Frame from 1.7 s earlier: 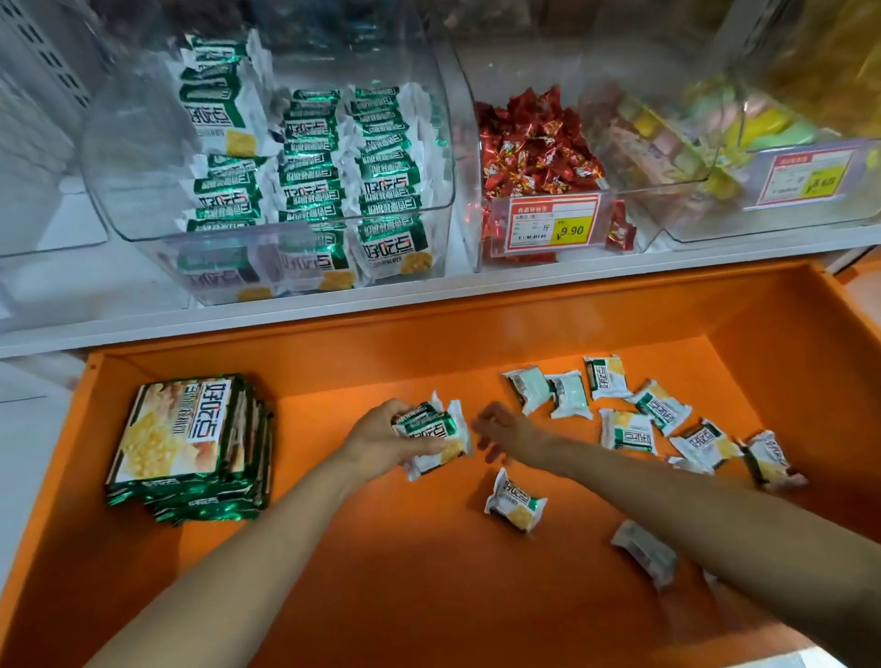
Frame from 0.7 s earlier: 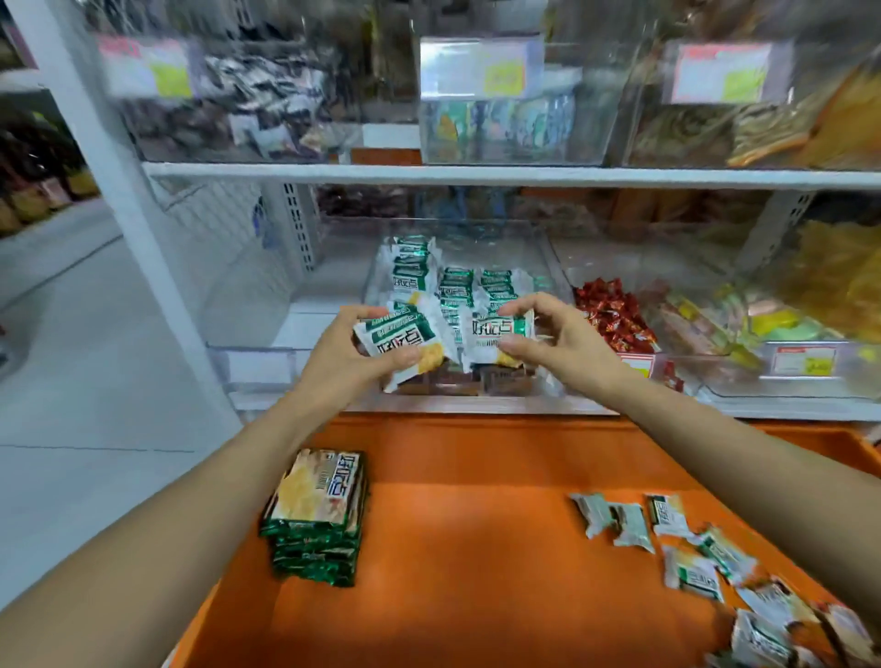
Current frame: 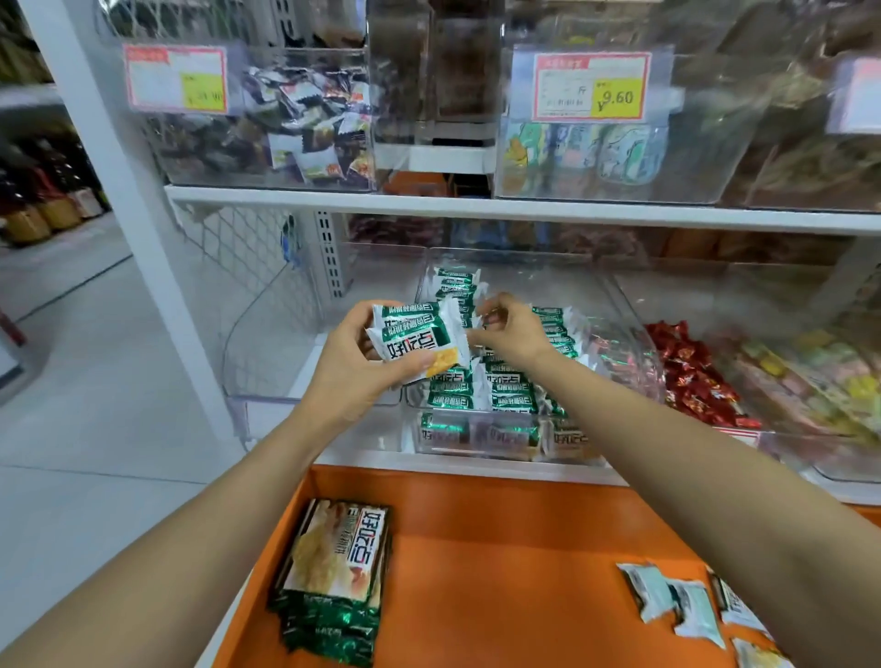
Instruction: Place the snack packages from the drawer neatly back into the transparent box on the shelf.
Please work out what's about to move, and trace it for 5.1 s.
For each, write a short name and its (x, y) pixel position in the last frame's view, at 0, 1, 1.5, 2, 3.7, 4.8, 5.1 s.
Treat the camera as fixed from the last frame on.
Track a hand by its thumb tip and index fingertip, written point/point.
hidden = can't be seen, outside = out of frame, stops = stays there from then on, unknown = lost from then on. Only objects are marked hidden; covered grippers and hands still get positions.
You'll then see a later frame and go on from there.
bunch of green and white snack packets: (420, 337) (452, 347) (448, 357) (453, 330) stops
small green and white snack packet: (647, 590) (647, 590) (647, 590) (647, 590) (589, 564) (499, 373) (468, 341)
small green and white snack packet: (695, 610) (695, 610) (695, 610) (689, 611) (615, 544) (487, 381) (465, 363)
left hand: (431, 357)/(407, 317) (452, 386)/(429, 318) (442, 388)/(423, 325) (605, 605)/(605, 595) (603, 577)/(579, 551) (500, 436)/(460, 349) (453, 415)/(432, 332)
right hand: (463, 337)/(478, 314) (447, 344)/(459, 306) (451, 342)/(489, 294) (699, 600)/(697, 602) (667, 586)/(650, 560) (505, 425)/(517, 347) (467, 378)/(498, 323)

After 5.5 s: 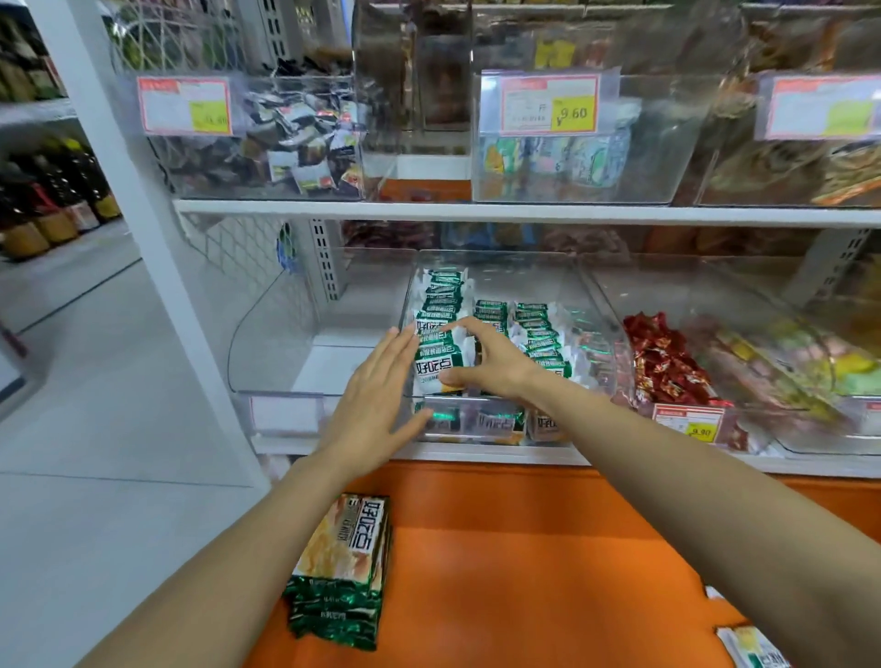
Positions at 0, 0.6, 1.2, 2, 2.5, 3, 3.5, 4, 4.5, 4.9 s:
small green and white snack packet: (750, 647) (750, 647) (750, 647) (622, 642) (604, 587) (591, 531) (593, 537) (448, 427) (376, 411) (380, 413)
small green and white snack packet: hidden outside (759, 660) (687, 645) (668, 588) (660, 542) (649, 544) (537, 392) (450, 373) (441, 384)
left hand: (437, 404)/(417, 334) (471, 412)/(474, 366) (706, 637)/(703, 591) (631, 657)/(602, 608) (620, 604)/(605, 569) (606, 522)/(599, 525) (654, 561)/(598, 502) (449, 423)/(440, 414) (376, 400)/(368, 401) (379, 404)/(372, 404)
right hand: (438, 376)/(445, 334) (535, 385)/(523, 380) (749, 625)/(802, 601) (685, 656)/(695, 607) (669, 600)/(665, 562) (652, 570)/(642, 507) (611, 549)/(608, 483) (507, 393)/(529, 364) (443, 377)/(456, 353) (455, 376)/(454, 364)

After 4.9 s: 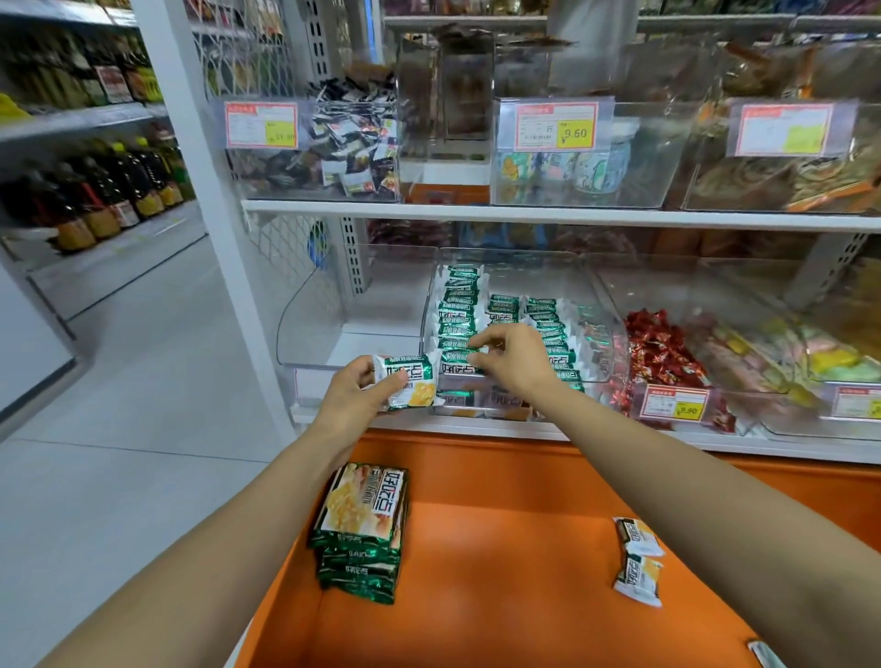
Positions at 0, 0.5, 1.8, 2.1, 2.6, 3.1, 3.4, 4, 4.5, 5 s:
small green and white snack packet: (637, 537) (637, 537) (637, 537) (637, 537) (637, 537) (599, 582) (585, 594) (564, 546) (572, 535) (560, 450)
small green and white snack packet: (407, 381) (445, 360) (497, 287) stops
small green and white snack packet: (764, 654) (764, 654) (764, 654) (764, 654) outside (667, 594) (660, 597) (627, 541) (599, 533) (572, 469)
left hand: (406, 375)/(399, 376) (440, 353)/(439, 346) (467, 333)/(465, 321) (566, 476)/(569, 469) (645, 574)/(662, 539) (620, 561)/(616, 541) (603, 586)/(589, 562) (577, 539)/(555, 519) (605, 505)/(597, 511) (577, 465)/(561, 432)
right hand: (471, 356)/(469, 346) (452, 360)/(448, 331) (501, 279)/(509, 255) (635, 451)/(647, 465) (752, 652)/(744, 595) (663, 598)/(674, 573) (662, 619)/(663, 582) (627, 555)/(620, 548) (615, 538)/(607, 514) (584, 480)/(569, 442)

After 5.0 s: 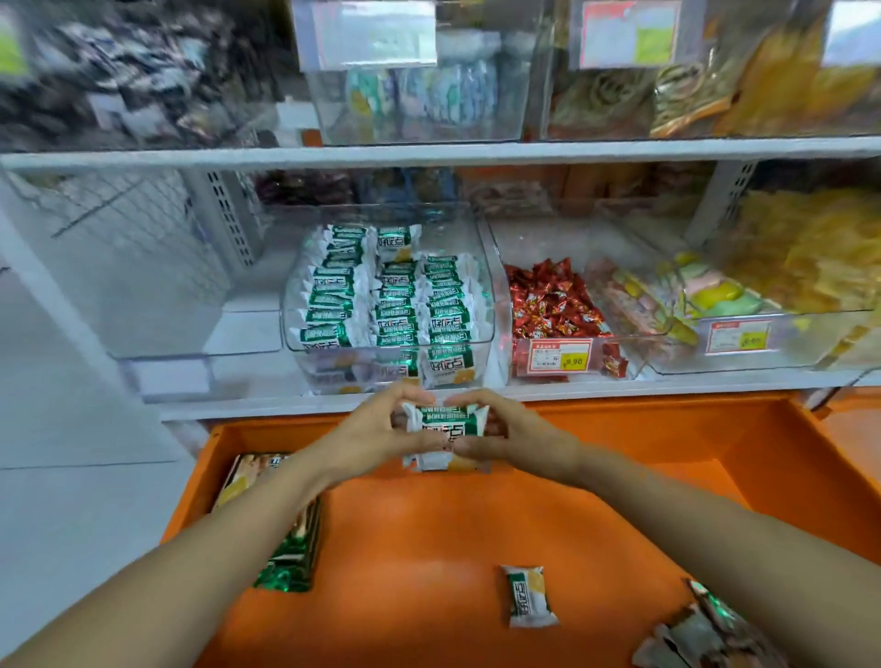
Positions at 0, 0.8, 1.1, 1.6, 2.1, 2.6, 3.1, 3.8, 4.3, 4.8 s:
small green and white snack packet: (445, 417) (396, 231) (394, 235) (394, 237) (394, 237) (394, 237) (394, 237) (394, 237) (394, 237) hidden
small green and white snack packet: (529, 595) (529, 595) (529, 595) (529, 595) (527, 593) (520, 541) (471, 473) (423, 462) (373, 355) (389, 261)
small green and white snack packet: (446, 438) (394, 250) stops
small green and white snack packet: outside outside outside outside outside (563, 541) (497, 466) (469, 460) (390, 378) (390, 278)
left hand: (449, 434)/(439, 398) (351, 323)/(347, 297) (349, 325)/(346, 299) (418, 409)/(418, 397) (514, 590)/(520, 547) (529, 547)/(518, 528) (482, 462)/(482, 474) (428, 436)/(454, 450) (390, 388)/(372, 328) (358, 338)/(350, 315)
right hand: (460, 448)/(450, 408) (389, 251)/(408, 231) (391, 259)/(418, 236) (437, 357)/(436, 357) (652, 639)/(629, 614) (568, 539)/(571, 526) (510, 472)/(511, 467) (480, 482)/(477, 436) (398, 374)/(384, 299) (399, 273)/(414, 243)

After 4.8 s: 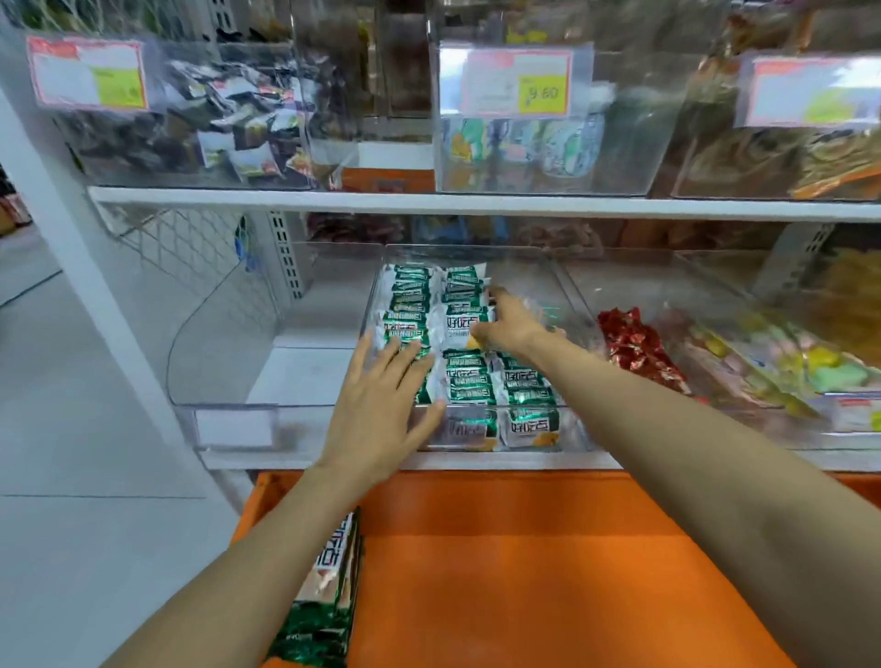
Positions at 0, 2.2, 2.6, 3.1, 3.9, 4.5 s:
small green and white snack packet: (463, 310) hidden hidden hidden (486, 329) hidden
small green and white snack packet: hidden outside (744, 651) (631, 615) (609, 559) (661, 573)
small green and white snack packet: (463, 328) hidden hidden hidden (479, 343) (479, 343)
small green and white snack packet: outside outside (614, 605) (541, 592) (535, 606) (535, 606)
small green and white snack packet: outside outside (652, 616) (571, 585) stops
small green and white snack packet: hidden outside outside outside (564, 563) (535, 601)
small green and white snack packet: hidden outside outside outside (631, 622) (631, 622)
left hand: (445, 398)/(428, 369) outside outside/(703, 665) outside/(577, 616) (577, 601)/(554, 545) (547, 613)/(499, 555)
right hand: (472, 324)/(486, 292) outside/(810, 632) outside/(729, 608) outside/(629, 602) (607, 575)/(594, 584) (677, 594)/(663, 572)

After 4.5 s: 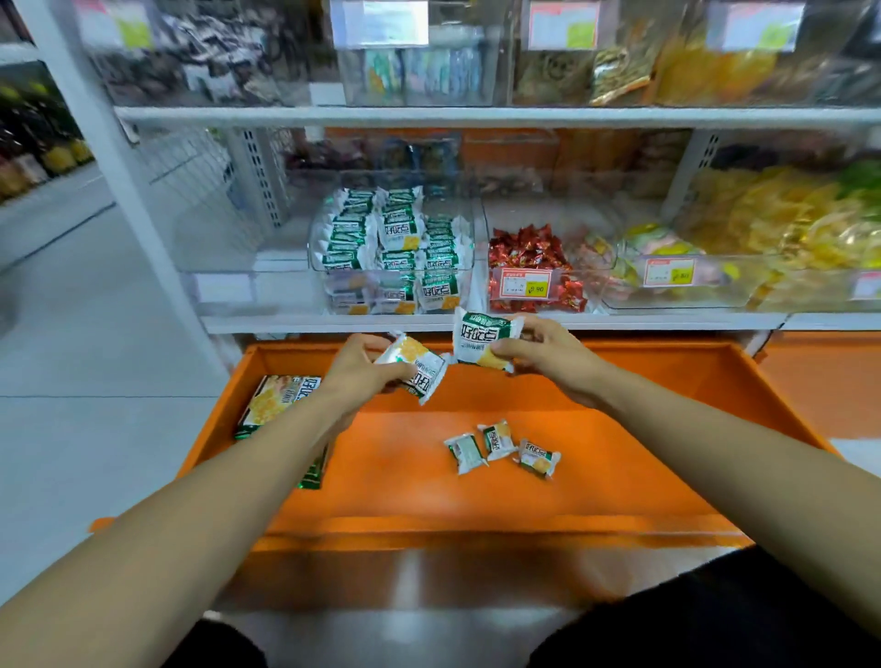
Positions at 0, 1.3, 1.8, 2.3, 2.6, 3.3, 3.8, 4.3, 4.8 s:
small green and white snack packet: (486, 339) (389, 216) (392, 243) stops
small green and white snack packet: (465, 452) (465, 452) (465, 452) (465, 452) (465, 452) (462, 404) (439, 367) (418, 350) (416, 292)
small green and white snack packet: (413, 366) (373, 204) (392, 227) stops
small green and white snack packet: (538, 459) (538, 459) (538, 459) (538, 459) (524, 452) (493, 408) (472, 361) (453, 343) (425, 307)
left hand: (417, 369)/(395, 347) (375, 201)/(360, 191) (369, 260)/(358, 236) (447, 374)/(443, 371) (465, 447)/(464, 425) (457, 381)/(471, 399) (443, 342)/(443, 362) (437, 347)/(437, 346) (417, 292)/(414, 278)
right hand: (491, 347)/(488, 340) (397, 215)/(394, 191) (398, 241)/(404, 218) (470, 367)/(465, 371) (515, 454)/(518, 429) (481, 400)/(484, 369) (452, 374)/(458, 333) (448, 344)/(439, 316) (416, 297)/(404, 248)

